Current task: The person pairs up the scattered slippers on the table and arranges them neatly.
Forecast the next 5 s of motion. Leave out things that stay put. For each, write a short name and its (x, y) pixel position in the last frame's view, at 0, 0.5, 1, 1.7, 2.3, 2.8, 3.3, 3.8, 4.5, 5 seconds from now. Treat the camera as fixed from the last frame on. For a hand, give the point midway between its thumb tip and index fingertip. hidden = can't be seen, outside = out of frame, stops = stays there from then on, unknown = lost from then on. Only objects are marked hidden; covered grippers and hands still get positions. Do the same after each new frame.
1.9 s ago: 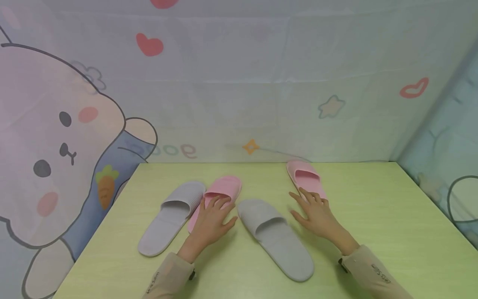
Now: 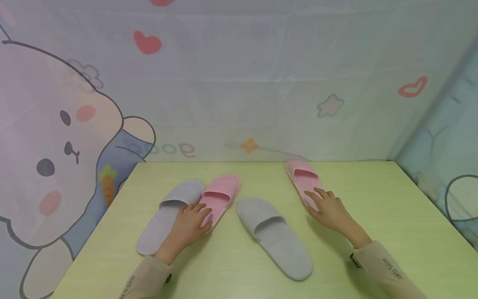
pink slipper: (214, 202) (214, 202) (214, 202) (214, 202) (214, 202) (214, 202) (216, 203) (218, 203) (221, 202) (223, 199)
pink slipper: (307, 184) (307, 184) (307, 184) (307, 184) (307, 184) (307, 184) (309, 185) (309, 187) (310, 190) (313, 193)
left hand: (211, 211) (210, 213) (213, 218) (213, 218) (222, 200) (229, 194) (230, 192) (231, 191) (234, 188) (235, 186)
right hand: (300, 197) (302, 196) (301, 198) (301, 200) (300, 198) (300, 198) (301, 199) (302, 201) (304, 204) (307, 208)

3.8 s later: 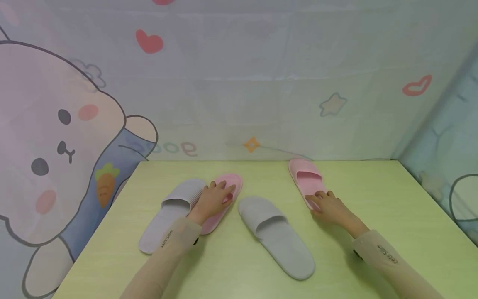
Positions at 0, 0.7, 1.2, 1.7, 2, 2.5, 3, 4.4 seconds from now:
pink slipper: (220, 202) (223, 201) (225, 198) stops
pink slipper: (311, 186) (312, 189) (315, 192) (317, 193) stops
left hand: (233, 190) (235, 188) (237, 185) (238, 183) (238, 183) (239, 182) stops
right hand: (304, 200) (306, 204) (309, 208) (310, 210) (311, 211) (311, 209) (311, 200) (300, 176)

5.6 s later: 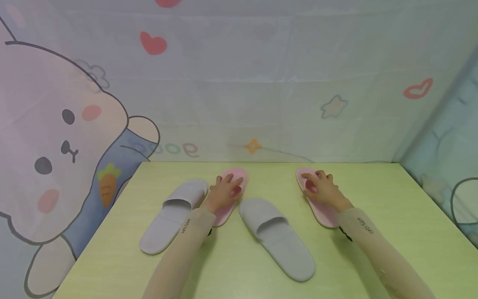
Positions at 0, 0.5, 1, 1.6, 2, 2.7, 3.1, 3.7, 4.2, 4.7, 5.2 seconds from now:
pink slipper: (228, 197) (228, 197) (229, 196) (231, 195) (233, 197) (233, 197) (233, 196) (237, 193) (244, 192) (252, 192) (259, 192)
left hand: (240, 183) (240, 183) (242, 182) (244, 181) (245, 182) (246, 180) (244, 179) (249, 176) (256, 175) (264, 175) (271, 176)

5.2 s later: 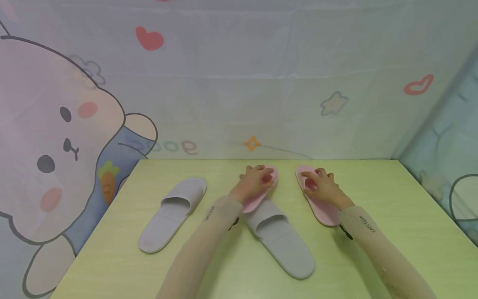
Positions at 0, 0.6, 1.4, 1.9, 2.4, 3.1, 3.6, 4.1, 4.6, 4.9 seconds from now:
pink slipper: (258, 189) (267, 189) (277, 193) (279, 196) (278, 196) (277, 196) (278, 196) (285, 196) stops
left hand: (270, 174) (280, 173) (288, 178) (290, 181) (288, 181) (282, 181) (281, 180) (284, 183) (284, 199) (286, 214)
right hand: (298, 180) (298, 180) (298, 180) (298, 180) (298, 180) (298, 180) (300, 181) (302, 181) (304, 186) (305, 196)

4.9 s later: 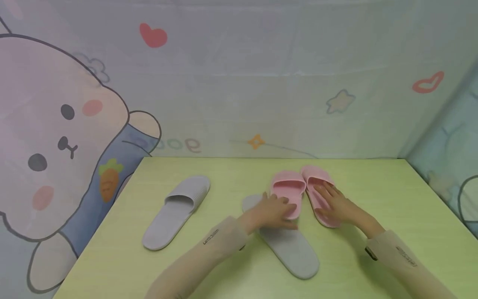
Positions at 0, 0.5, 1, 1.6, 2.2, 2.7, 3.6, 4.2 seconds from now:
left hand: (290, 213) (286, 211) (292, 210) (299, 207) (298, 207) (299, 209) (302, 223) (304, 223)
right hand: (309, 196) (313, 211) (316, 211) (319, 208) (319, 207) (320, 208) (322, 220) (320, 220)

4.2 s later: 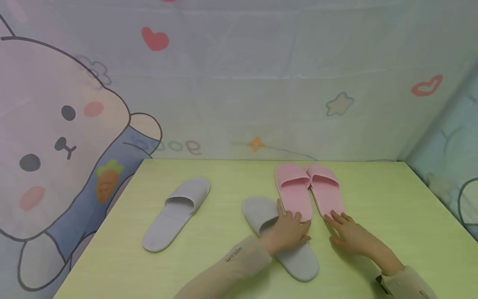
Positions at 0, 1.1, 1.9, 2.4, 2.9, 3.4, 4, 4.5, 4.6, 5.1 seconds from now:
left hand: (304, 225) (300, 219) (302, 218) (302, 218) (295, 214) (282, 217) (266, 224) (250, 234) (248, 236) (226, 239)
right hand: (320, 222) (318, 218) (318, 216) (319, 214) (317, 219) (307, 229) (302, 235) (296, 243) (295, 244) (293, 252)

